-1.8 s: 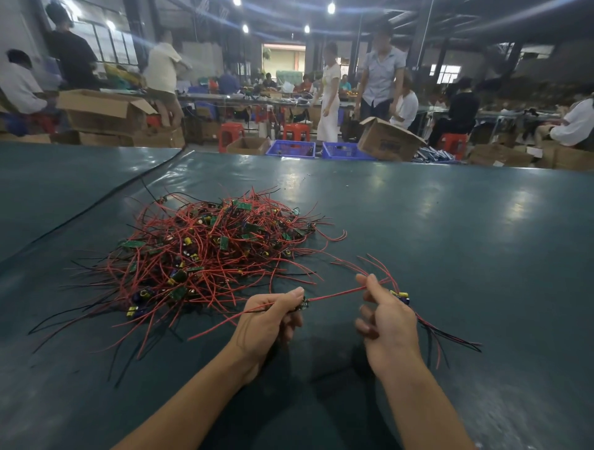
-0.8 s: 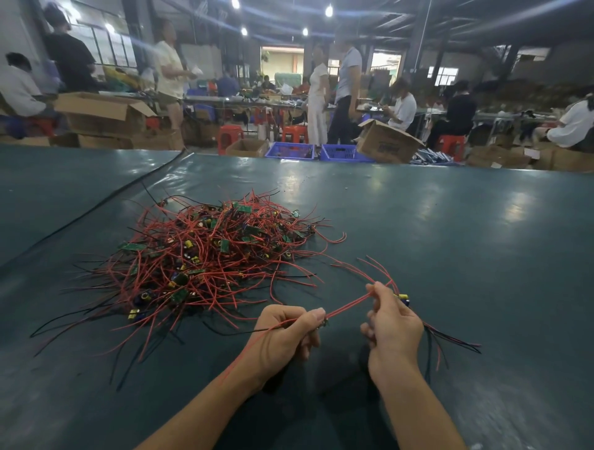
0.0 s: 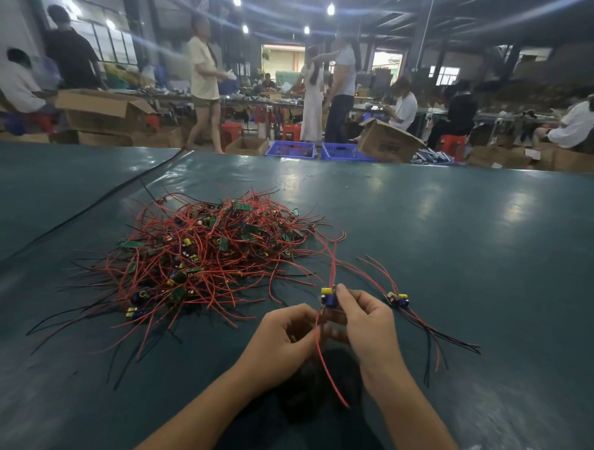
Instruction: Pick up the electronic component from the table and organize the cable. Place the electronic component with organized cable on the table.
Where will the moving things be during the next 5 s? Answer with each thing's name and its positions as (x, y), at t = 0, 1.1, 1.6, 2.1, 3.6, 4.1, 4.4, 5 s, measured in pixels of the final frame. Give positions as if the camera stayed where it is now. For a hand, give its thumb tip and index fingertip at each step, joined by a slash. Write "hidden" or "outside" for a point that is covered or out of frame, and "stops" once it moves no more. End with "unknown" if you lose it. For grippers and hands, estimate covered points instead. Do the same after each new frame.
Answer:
small circuit board with red and black wires: (329, 297) hidden (428, 314) stops
left hand: (329, 325)/(332, 327) (318, 316)/(319, 325) (282, 297)/(281, 290) (253, 263)/(254, 248) (308, 312)/(314, 286) (298, 287)/(294, 309) (299, 287)/(314, 298) (315, 295)/(322, 315)
right hand: (335, 284)/(323, 296) (360, 300)/(375, 288) (335, 305)/(348, 291) (339, 299)/(347, 282) (318, 289)/(307, 299) (318, 290)/(311, 293) (311, 292)/(303, 297) (315, 295)/(300, 302)

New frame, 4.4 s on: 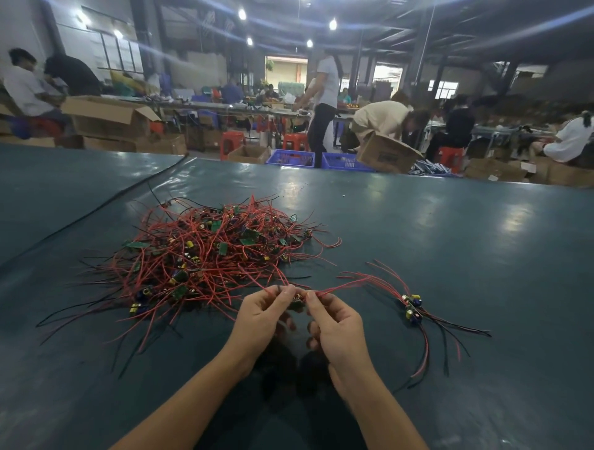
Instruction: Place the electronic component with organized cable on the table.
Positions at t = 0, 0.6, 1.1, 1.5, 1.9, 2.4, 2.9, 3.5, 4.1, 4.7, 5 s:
small circuit board with red and black wires: (301, 297) (309, 300) (305, 310) (304, 301) (302, 311) (285, 283) (298, 306) (313, 291) (307, 301) (292, 296) (305, 302)
left hand: (293, 286)/(307, 297) (308, 294)/(314, 313) (308, 296)/(311, 323) (304, 293)/(311, 313) (306, 295)/(307, 322) (285, 279)/(292, 292) (300, 285)/(307, 317) (315, 308)/(309, 307) (305, 293)/(310, 317) (295, 287)/(297, 318) (305, 295)/(302, 326)
right hand: (304, 292)/(297, 295) (308, 294)/(294, 300) (349, 284)/(342, 285) (313, 286)/(304, 295) (350, 280)/(339, 286) (361, 265)/(337, 273) (296, 291)/(281, 309) (316, 282)/(305, 296) (302, 287)/(295, 302) (331, 277)/(322, 294) (300, 290)/(292, 302)

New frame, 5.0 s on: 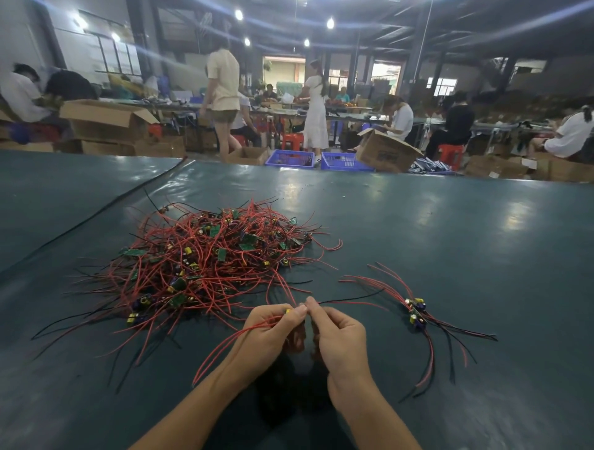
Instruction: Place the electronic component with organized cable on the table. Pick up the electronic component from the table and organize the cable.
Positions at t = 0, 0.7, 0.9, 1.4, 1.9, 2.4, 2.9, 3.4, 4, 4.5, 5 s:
small circuit board with red and black wires: (305, 311) (296, 309) (292, 307) (294, 307) (353, 283) (394, 308) stops
small circuit board with red and black wires: hidden hidden hidden hidden hidden hidden hidden (242, 275) (304, 295) (309, 315) (307, 302)
left hand: (306, 303)/(303, 335) (303, 298)/(302, 332) (293, 294)/(294, 331) (291, 293)/(310, 322) (288, 291)/(306, 322) (281, 287)/(281, 311) (219, 295)/(210, 257) (245, 282)/(247, 268) (304, 312)/(304, 299) (306, 307)/(304, 295) (282, 286)/(284, 292)
right hand: (301, 297)/(292, 310) (369, 279)/(360, 290) (336, 282)/(333, 297) (292, 318)/(292, 298) (345, 291)/(351, 280) (385, 297)/(394, 292) (336, 304)/(340, 293) (327, 304)/(329, 293) (309, 292)/(302, 292) (299, 315)/(293, 304) (318, 297)/(315, 287)

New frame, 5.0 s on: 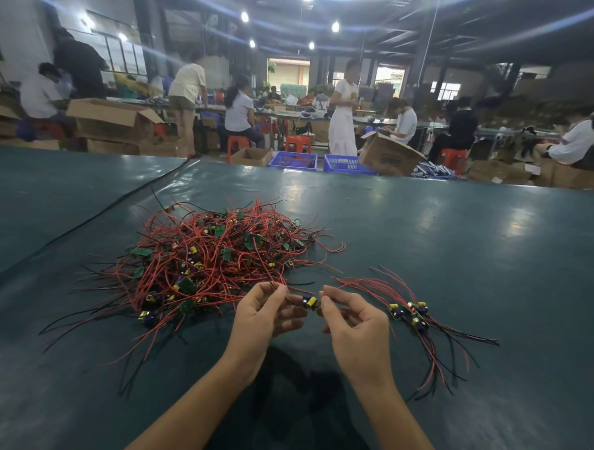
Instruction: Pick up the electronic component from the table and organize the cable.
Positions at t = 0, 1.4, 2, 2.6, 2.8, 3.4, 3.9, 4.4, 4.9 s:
small circuit board with red and black wires: (311, 302) (300, 307) (279, 290) (303, 313) (296, 306) (266, 281) (301, 315) (318, 309) (313, 317)
left hand: (286, 286)/(288, 292) (305, 300)/(300, 308) (282, 284)/(285, 295) (309, 305)/(303, 314) (300, 299)/(291, 310) (266, 275)/(276, 281) (302, 304)/(307, 289) (325, 319)/(319, 331) (312, 303)/(309, 340)
right hand: (322, 298)/(319, 288) (363, 285)/(362, 289) (311, 294)/(303, 308) (324, 293)/(315, 299) (360, 283)/(350, 287) (366, 272)/(336, 282) (301, 299)/(290, 316) (323, 297)/(313, 311) (315, 300)/(304, 309)

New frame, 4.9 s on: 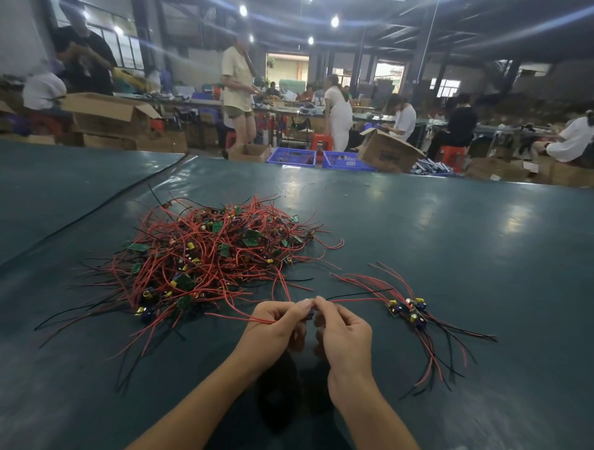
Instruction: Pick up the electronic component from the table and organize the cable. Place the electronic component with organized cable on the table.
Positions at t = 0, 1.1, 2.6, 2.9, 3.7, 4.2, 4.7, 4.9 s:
small circuit board with red and black wires: (311, 313) (308, 311) (398, 307) (400, 311) (407, 321) stops
small circuit board with red and black wires: (251, 238) (251, 238) (251, 238) (251, 238) (252, 241) (253, 232) (319, 294) (316, 302)
left hand: (310, 299)/(307, 336) (307, 300)/(308, 331) (259, 268)/(295, 300) (273, 281)/(276, 288) (253, 245)/(246, 226) (255, 229)/(252, 226) (314, 301)/(314, 290) (313, 304)/(306, 301)
right hand: (313, 296)/(303, 305) (307, 291)/(294, 304) (410, 298)/(382, 303) (394, 293)/(378, 292) (364, 291)/(354, 291) (360, 289)/(350, 290) (329, 282)/(316, 300) (322, 290)/(311, 303)

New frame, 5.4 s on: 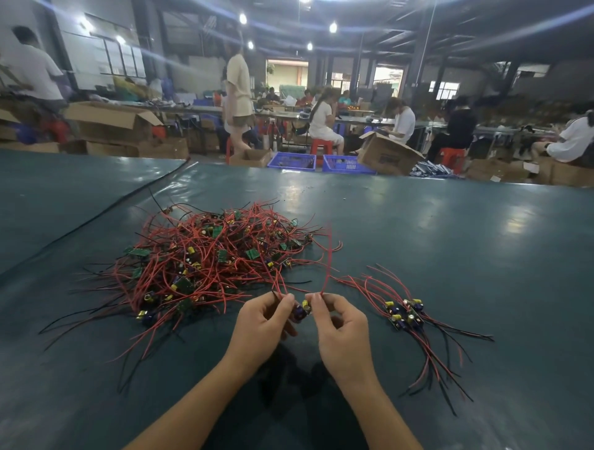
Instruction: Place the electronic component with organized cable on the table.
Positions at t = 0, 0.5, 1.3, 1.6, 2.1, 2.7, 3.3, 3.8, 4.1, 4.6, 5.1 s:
small circuit board with red and black wires: (301, 310) (300, 301) (311, 315) (308, 307) (296, 298) (280, 291) (310, 297) (294, 312) (292, 309) (300, 315) (292, 306)
left hand: (291, 295)/(298, 310) (292, 282)/(304, 304) (315, 298)/(313, 330) (309, 298)/(313, 323) (297, 290)/(304, 312) (279, 284)/(287, 306) (326, 315)/(321, 327) (303, 294)/(305, 324) (301, 295)/(296, 323) (307, 297)/(318, 323) (300, 291)/(297, 324)
right hand: (313, 295)/(304, 299) (315, 290)/(305, 291) (373, 286)/(366, 286) (308, 293)/(294, 303) (366, 279)/(350, 279) (358, 276)/(323, 287) (320, 288)/(307, 297) (348, 283)/(334, 287) (353, 278)/(338, 283) (326, 284)/(298, 302) (326, 288)/(309, 300)

